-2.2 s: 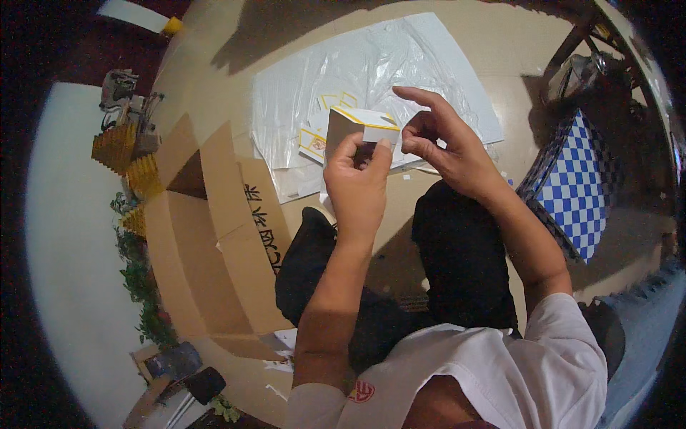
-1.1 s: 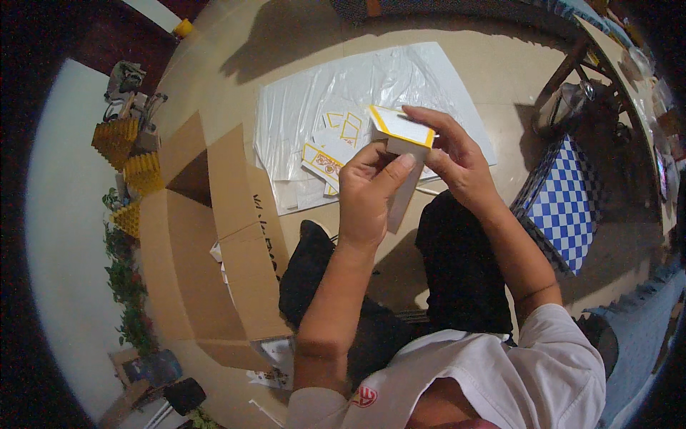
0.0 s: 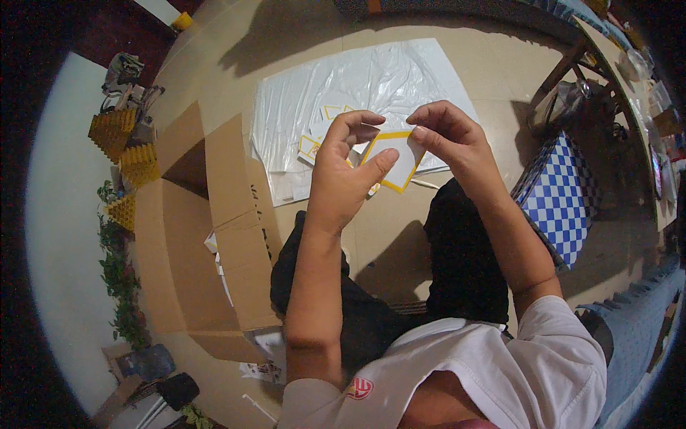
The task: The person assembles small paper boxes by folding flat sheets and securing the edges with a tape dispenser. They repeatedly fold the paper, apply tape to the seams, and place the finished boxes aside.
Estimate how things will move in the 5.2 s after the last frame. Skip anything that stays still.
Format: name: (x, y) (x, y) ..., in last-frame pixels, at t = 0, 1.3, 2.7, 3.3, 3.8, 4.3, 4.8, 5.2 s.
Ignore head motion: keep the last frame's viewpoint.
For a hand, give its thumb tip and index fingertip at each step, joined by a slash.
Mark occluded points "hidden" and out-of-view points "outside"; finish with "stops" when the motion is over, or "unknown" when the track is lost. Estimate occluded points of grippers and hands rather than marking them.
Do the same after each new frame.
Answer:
folded white paper box with yellow trim: (391, 157) (407, 149) (406, 163) (407, 160) (416, 161) (421, 157) (175, 174) (192, 266)
left hand: (395, 155)/(377, 120) (406, 154)/(397, 147) (299, 124)/(302, 115) (398, 148)/(394, 142) (410, 147)/(404, 139) (411, 146)/(402, 144) (165, 197)/(156, 201) (320, 144)/(289, 123)
right hand: (418, 131)/(414, 127) (415, 159)/(419, 148) (440, 139)/(429, 122) (417, 149)/(414, 134) (424, 149)/(427, 143) (430, 145)/(435, 141) (438, 118)/(431, 108) (371, 162)/(366, 150)

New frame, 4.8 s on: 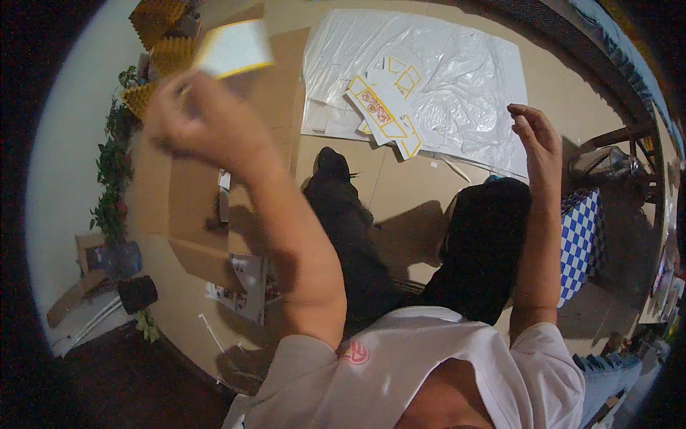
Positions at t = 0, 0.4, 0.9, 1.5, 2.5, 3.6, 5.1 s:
folded white paper box with yellow trim: (229, 54) (205, 168) hidden hidden hidden hidden hidden
white paper box sheet with yellow trim and orange ornament: (376, 109) (376, 109) (373, 107) (370, 97) (437, 96) (436, 88) (433, 130)
left hand: (205, 76)/(192, 78) (417, 87)/(392, 51) (488, 207)/(493, 167) (458, 163)/(461, 132) (438, 87)/(436, 75) (444, 82)/(436, 71) (432, 71)/(415, 53)
right hand: (518, 120)/(513, 108) (424, 129)/(422, 116) (382, 138)/(389, 118) (391, 113)/(393, 110) (486, 62)/(486, 45) (458, 67)/(433, 69) (453, 70)/(434, 61)

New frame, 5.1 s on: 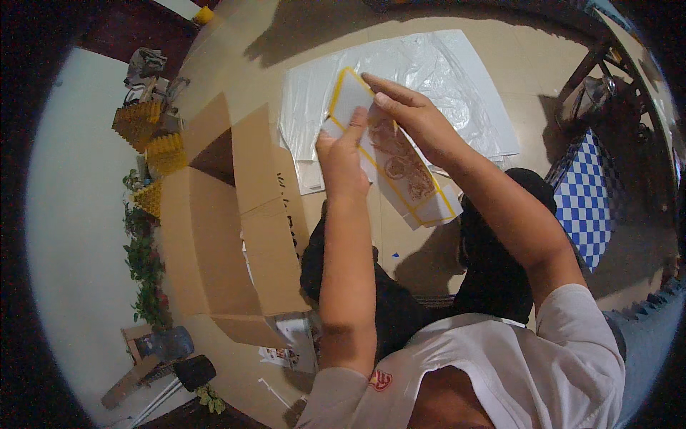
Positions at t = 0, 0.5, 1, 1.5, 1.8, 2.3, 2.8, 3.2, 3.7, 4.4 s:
white paper box sheet with yellow trim and orange ornament: (392, 156) (312, 135) (297, 110) (313, 84) (334, 82) (401, 119) (400, 158) (399, 159) (402, 150) (413, 119)
left hand: (361, 109)/(347, 96) (275, 125)/(284, 116) (366, 125)/(346, 109) (331, 116)/(329, 106) (338, 127)/(334, 119) (358, 120)/(362, 114) (353, 105)/(362, 102) (354, 104)/(352, 91) (377, 105)/(365, 86) (412, 122)/(398, 116)
right hand: (378, 98)/(365, 95) (389, 116)/(380, 102) (380, 119)/(377, 98) (386, 109)/(381, 120) (399, 91)/(410, 88) (412, 69)/(406, 66) (394, 74)/(384, 93) (387, 73)/(374, 92) (386, 70)/(378, 84) (418, 42)/(407, 59)

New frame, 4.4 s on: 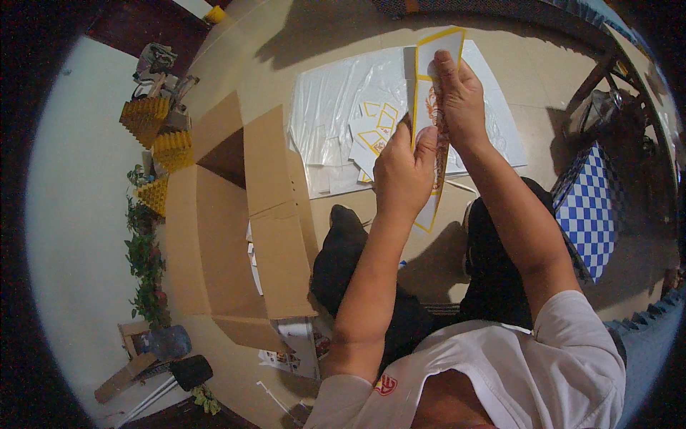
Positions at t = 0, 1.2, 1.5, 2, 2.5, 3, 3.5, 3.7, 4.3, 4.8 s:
white paper box sheet with yellow trim and orange ornament: (433, 127) (445, 91) (394, 64) (360, 64) (313, 113) (347, 105) (363, 145) (391, 168) (402, 164) (404, 157)
left hand: (433, 130)/(417, 124) (403, 140)/(401, 144) (384, 129)/(383, 130) (378, 126)/(371, 114) (334, 122)/(325, 110) (358, 123)/(362, 112) (341, 127)/(330, 116) (386, 139)/(377, 127) (390, 133)/(375, 133) (378, 130)/(363, 121)
right hand: (442, 52)/(429, 68) (493, 40)/(484, 44) (414, 84)/(400, 91) (397, 95)/(399, 72) (394, 113)/(409, 67) (410, 89)/(390, 88) (427, 88)/(424, 65) (405, 101)/(396, 66) (414, 101)/(406, 103) (417, 100)/(403, 87)

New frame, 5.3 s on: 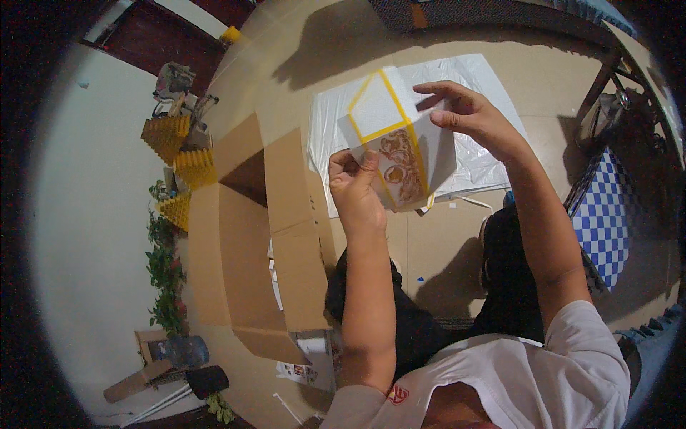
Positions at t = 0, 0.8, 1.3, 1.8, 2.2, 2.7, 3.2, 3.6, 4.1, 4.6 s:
white paper box sheet with yellow trim and orange ornament: (400, 156) (426, 189) (430, 180) (431, 180) (438, 182) (443, 170) (388, 102) (381, 93) (422, 122) (441, 131)
left hand: (377, 153)/(357, 146) (386, 151)/(371, 142) (406, 154)/(403, 135) (417, 165)/(410, 155) (422, 174)/(421, 172) (419, 165)/(418, 167) (385, 151)/(381, 152) (388, 147)/(383, 148) (402, 159)/(402, 161) (420, 166)/(419, 168)
right hand: (433, 117)/(420, 94) (422, 156)/(416, 141) (417, 163)/(404, 129) (424, 168)/(415, 142) (430, 170)/(416, 150) (437, 152)/(427, 142) (431, 107)/(445, 74) (424, 116)/(426, 100) (531, 207)/(534, 200) (516, 216)/(517, 217)

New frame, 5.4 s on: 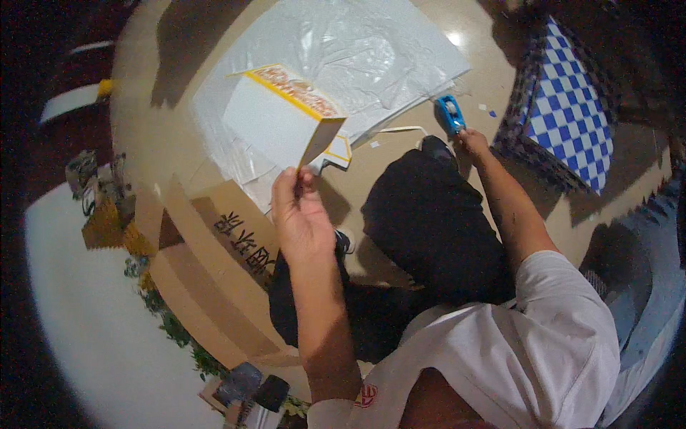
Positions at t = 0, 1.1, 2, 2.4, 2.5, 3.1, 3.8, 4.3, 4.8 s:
white paper box sheet with yellow trim and orange ornament: (286, 116) (167, 106) (158, 141) (181, 90) (215, 92) (261, 202) (273, 210) (270, 224) (271, 216)
left hand: (290, 164)/(292, 166) (247, 172)/(247, 173) (221, 202)/(226, 195) (251, 202)/(247, 210) (267, 203)/(263, 211) (241, 198)/(239, 170) (229, 198)/(236, 180) (219, 208)/(214, 189) (227, 200)/(224, 187)
right hand: (463, 136)/(461, 138) (246, 154)/(253, 69) (235, 180)/(227, 73) (230, 122)/(253, 42) (215, 73)/(251, 1) (208, 155)/(211, 125) (225, 159)/(221, 141) (228, 175)/(224, 161) (236, 145)/(234, 125)

